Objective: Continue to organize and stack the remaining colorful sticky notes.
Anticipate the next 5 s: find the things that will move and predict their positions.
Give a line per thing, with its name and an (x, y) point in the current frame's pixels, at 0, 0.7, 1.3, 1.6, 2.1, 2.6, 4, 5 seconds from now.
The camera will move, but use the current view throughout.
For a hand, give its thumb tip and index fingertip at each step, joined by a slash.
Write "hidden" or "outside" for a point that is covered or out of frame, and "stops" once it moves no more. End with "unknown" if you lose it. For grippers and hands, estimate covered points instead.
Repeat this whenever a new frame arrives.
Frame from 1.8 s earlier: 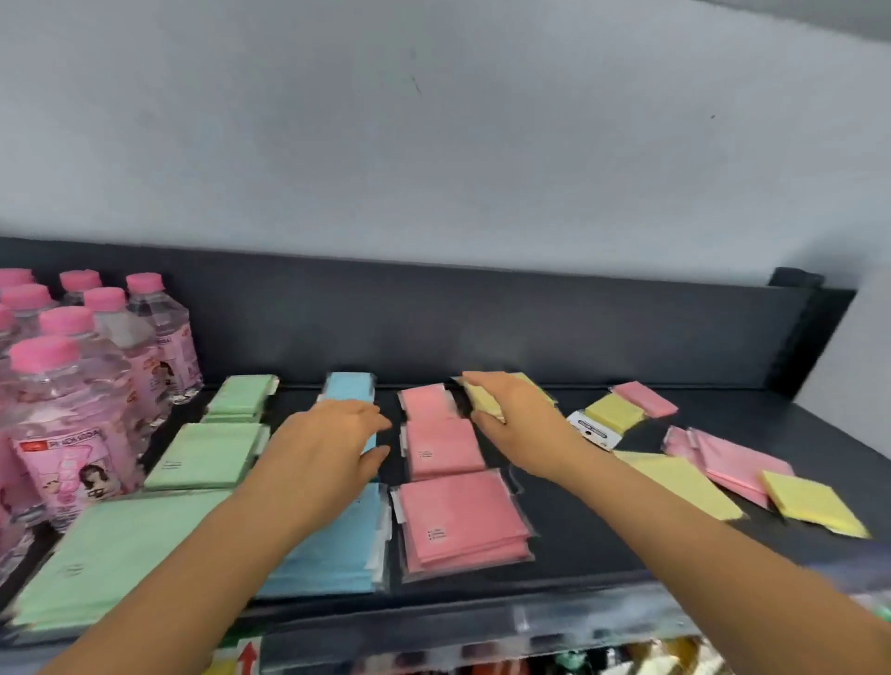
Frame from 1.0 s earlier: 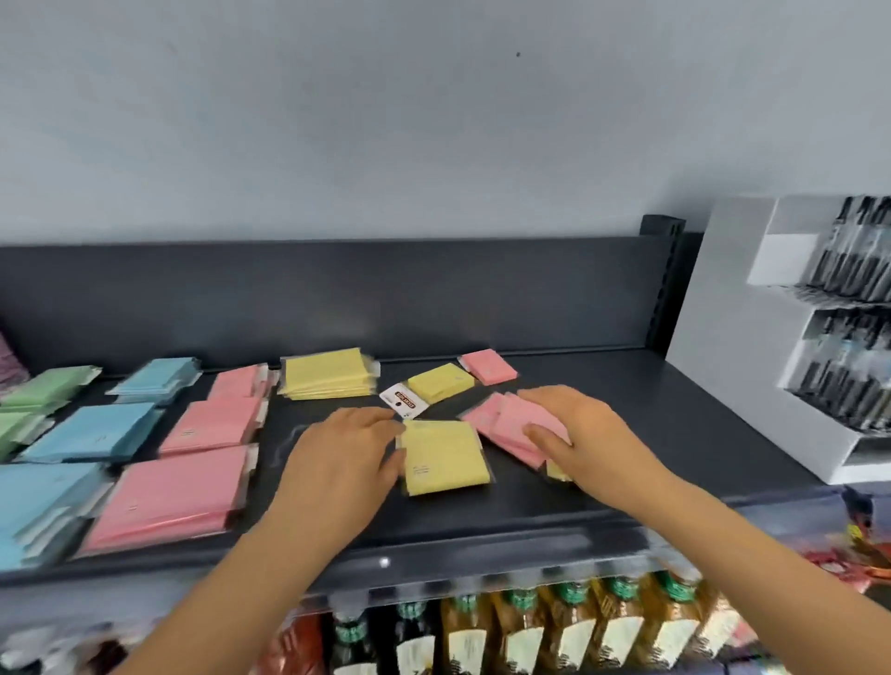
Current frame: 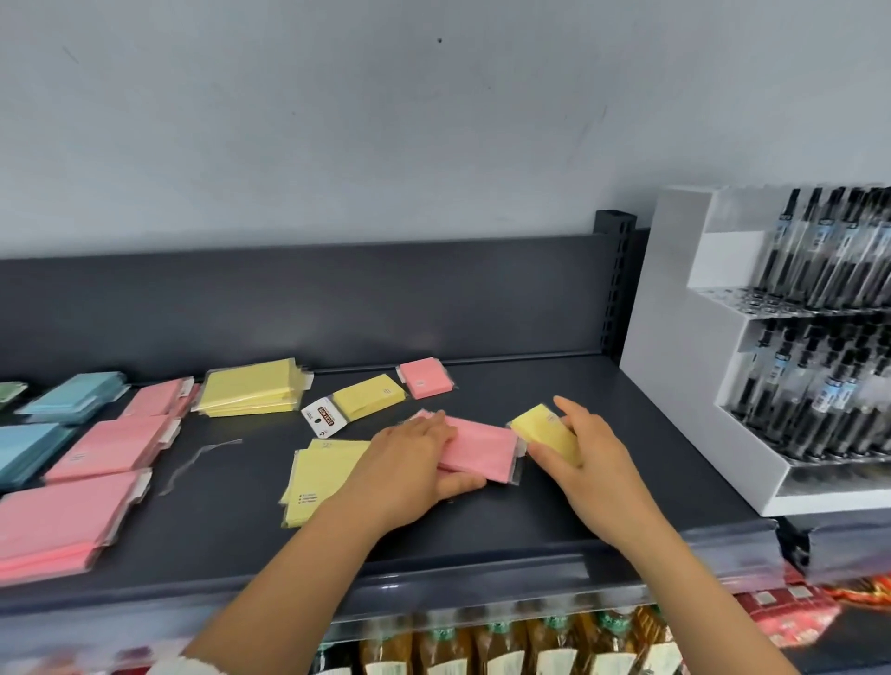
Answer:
small yellow sticky note pack: (546, 433) (542, 420) (423, 448) (311, 470) outside outside (5, 432) outside
large pink sticky note pack: (473, 448) (464, 416) (324, 470) (206, 496) outside outside (54, 530) (54, 530)
left hand: (479, 476)/(455, 424) (405, 418)/(433, 384) (241, 526)/(266, 470) (95, 568)/(131, 501) outside outside outside/(36, 406) (40, 359)/(75, 336)
right hand: (528, 439)/(550, 388) (522, 433)/(546, 375) (398, 463)/(418, 400) (297, 483)/(313, 415) (20, 523)/(77, 445) outside (35, 463)/(64, 372) (79, 391)/(61, 371)

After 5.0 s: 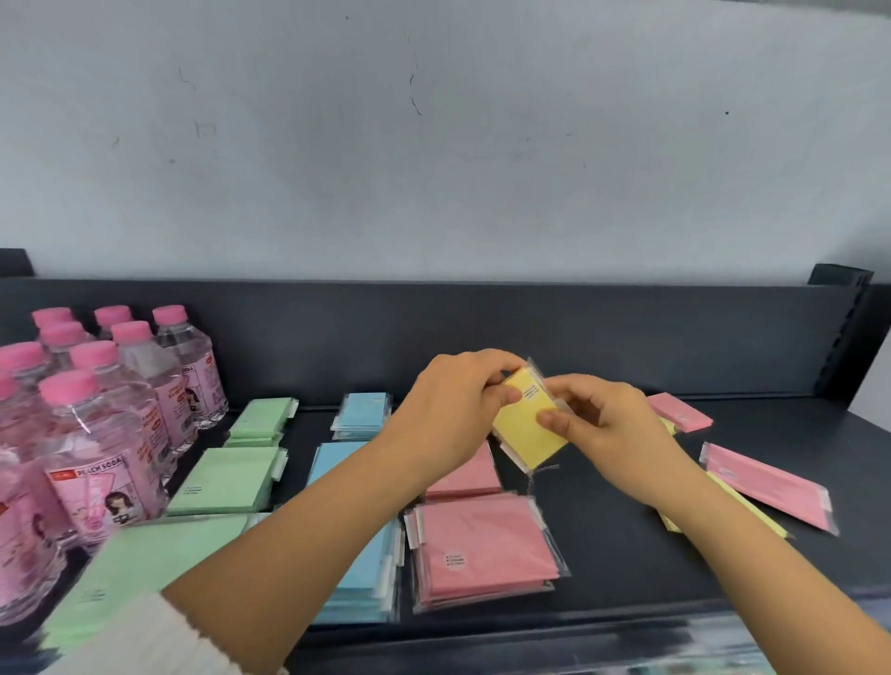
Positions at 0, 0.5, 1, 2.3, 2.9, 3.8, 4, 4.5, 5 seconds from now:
stack of large yellow sticky notes: (532, 415) (532, 415) (534, 416) (644, 547) (627, 536) stops
small yellow sticky note pack: (530, 418) (604, 366) (625, 370) (630, 424) (570, 416) (525, 421) stops
large pink sticky note pack: (767, 486) (767, 486) (767, 486) (767, 486) (767, 486) (767, 486) (767, 486) (767, 486) (742, 479)
left hand: (519, 382)/(532, 362) (530, 396)/(519, 358) (536, 444)/(526, 382) (661, 598)/(633, 477) (491, 471)/(458, 447) (487, 483)/(449, 460) (486, 481)/(451, 452) (532, 456)/(543, 419) (714, 479)/(706, 451)
right hand: (535, 413)/(523, 393) (619, 360)/(612, 350) (638, 364)/(632, 354) (646, 421)/(641, 412) (576, 387)/(551, 392) (532, 438)/(508, 407) (535, 431)/(514, 409) (575, 461)/(551, 441) (766, 476)/(735, 452)

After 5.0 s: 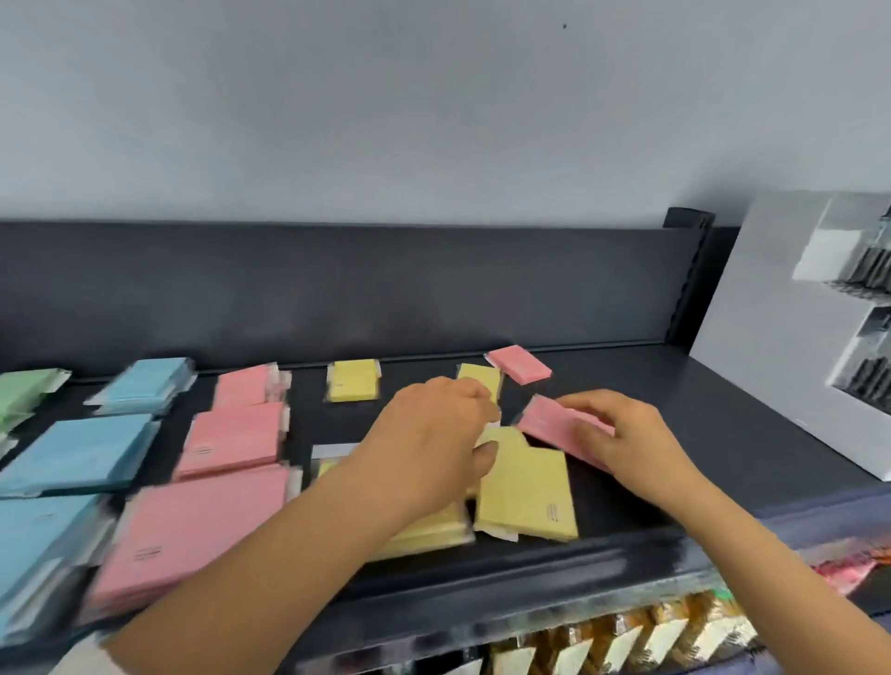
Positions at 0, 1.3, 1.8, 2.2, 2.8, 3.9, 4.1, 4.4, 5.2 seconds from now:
large pink sticky note pack: (568, 427) (638, 368) (632, 371) (550, 394) (255, 478) (181, 539) (225, 533) stops
medium yellow sticky note pack: (528, 490) (572, 341) (473, 372) (394, 411) outside outside (21, 492) (220, 468) (362, 422)
left hand: (500, 431)/(505, 401) (536, 316)/(533, 338) (442, 340)/(443, 366) (357, 379)/(355, 405) outside outside outside/(22, 457) (196, 420)/(215, 425) (281, 487)/(285, 454)
right hand: (578, 424)/(553, 401) (652, 380)/(623, 370) (646, 387)/(615, 359) (569, 410)/(536, 378) (292, 500)/(240, 458) (157, 605)/(184, 518) (167, 556)/(182, 486) (257, 467)/(258, 453) (374, 404)/(393, 413)

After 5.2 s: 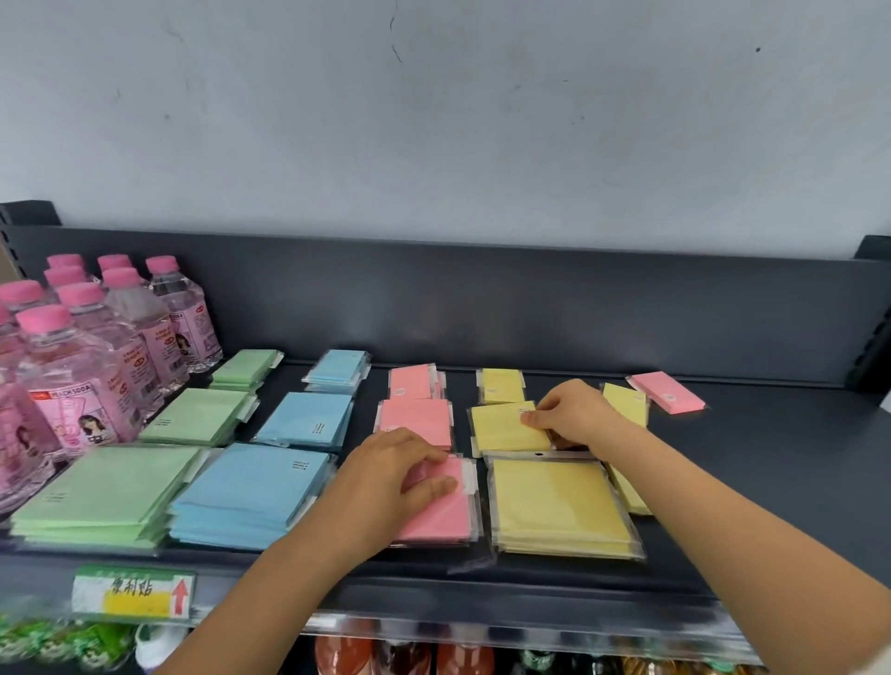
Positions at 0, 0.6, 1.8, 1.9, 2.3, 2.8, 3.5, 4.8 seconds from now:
small yellow sticky note pack with white tag: (626, 404) (626, 404) (626, 403) (620, 404) (650, 388) (652, 298) (484, 374) (278, 343)
small pink sticky note pack: (667, 391) (667, 391) (654, 384) (653, 385) (700, 389) (740, 337) (623, 364) (420, 355)
left hand: (457, 473)/(454, 446) (454, 462)/(456, 434) (668, 423)/(614, 364) (662, 422)/(605, 368) (676, 400)/(644, 375) (708, 310)/(640, 275) (535, 393)/(459, 351) (287, 362)/(257, 312)
right hand: (519, 412)/(534, 423) (625, 430)/(619, 414) (642, 402)/(663, 362) (649, 403)/(667, 361) (711, 402)/(705, 372) (744, 354)/(742, 316) (621, 386)/(622, 334) (408, 363)/(446, 334)

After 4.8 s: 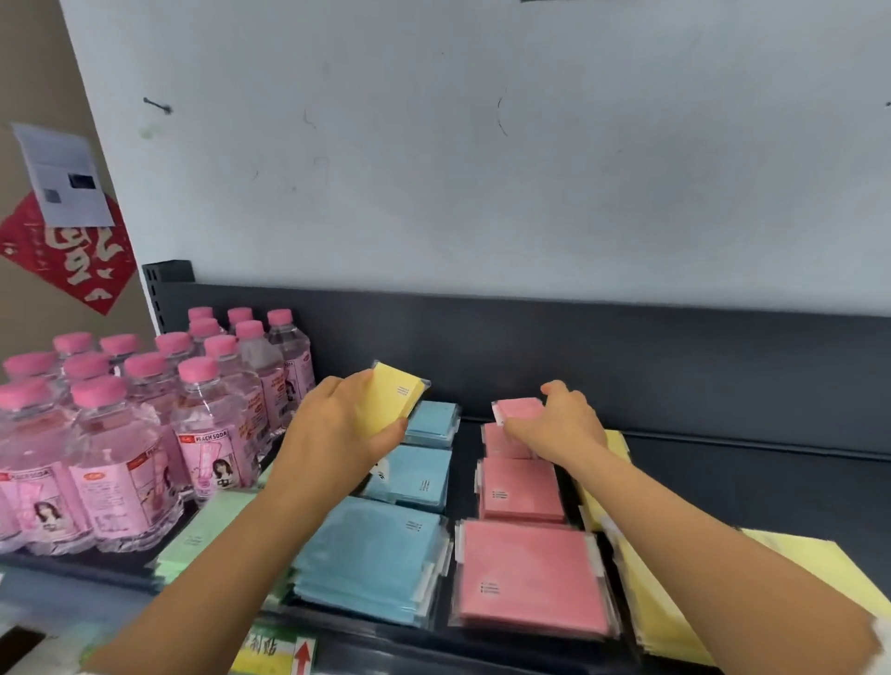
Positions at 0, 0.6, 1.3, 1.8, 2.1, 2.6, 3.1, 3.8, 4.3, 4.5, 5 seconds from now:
medium yellow sticky note pack: (821, 564) (821, 564) (821, 564) (821, 564) (821, 564) (821, 564) (821, 564) (813, 579) outside outside (865, 487)
small yellow sticky note pack with white tag: (391, 397) (361, 359) (523, 394) (611, 423) (604, 440) stops
small pink sticky note pack: (519, 412) (507, 432) stops
left hand: (403, 417)/(376, 366) (376, 371)/(356, 336) (492, 404)/(517, 347) (508, 495)/(506, 488) (509, 493)/(512, 484) (505, 479)/(505, 479) (589, 509)/(594, 500) (858, 639)/(794, 513) outside outside (838, 485)/(788, 415)
right hand: (509, 420)/(544, 390) (485, 410)/(534, 394) (540, 385)/(527, 373) (619, 428)/(628, 424) (616, 440)/(634, 447) (660, 432)/(670, 417) (814, 522)/(807, 502) outside outside outside outside

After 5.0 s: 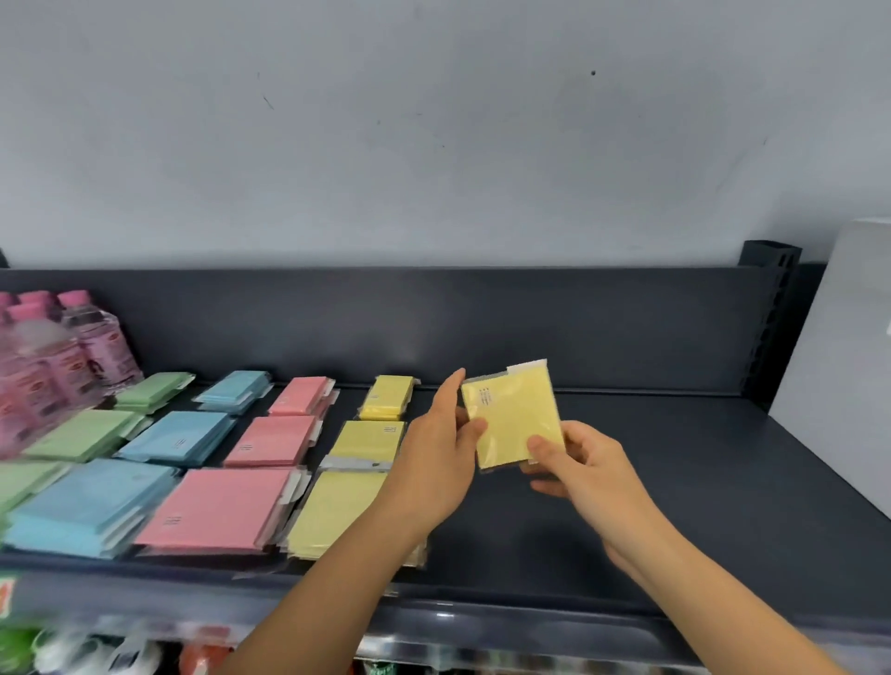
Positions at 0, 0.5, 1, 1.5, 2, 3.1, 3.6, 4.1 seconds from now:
stack of large yellow sticky notes: (338, 512) (338, 512) (338, 512) (338, 512) (338, 512) (366, 514) (385, 515) (468, 521)
medium yellow sticky note pack: (512, 413) (418, 431) (377, 405) (391, 446) (358, 444) stops
left hand: (481, 414)/(460, 358) (383, 414)/(388, 387) (277, 398)/(282, 403) (273, 440)/(271, 443) (262, 439)/(270, 448) (329, 553)/(314, 503) (349, 555)/(330, 512) (443, 545)/(424, 493)
right hand: (531, 435)/(523, 434) (451, 433)/(437, 437) (394, 365)/(372, 375) (386, 405)/(386, 412) (359, 415)/(361, 405) (406, 490)/(433, 452) (425, 497)/(446, 454) (508, 509)/(514, 465)

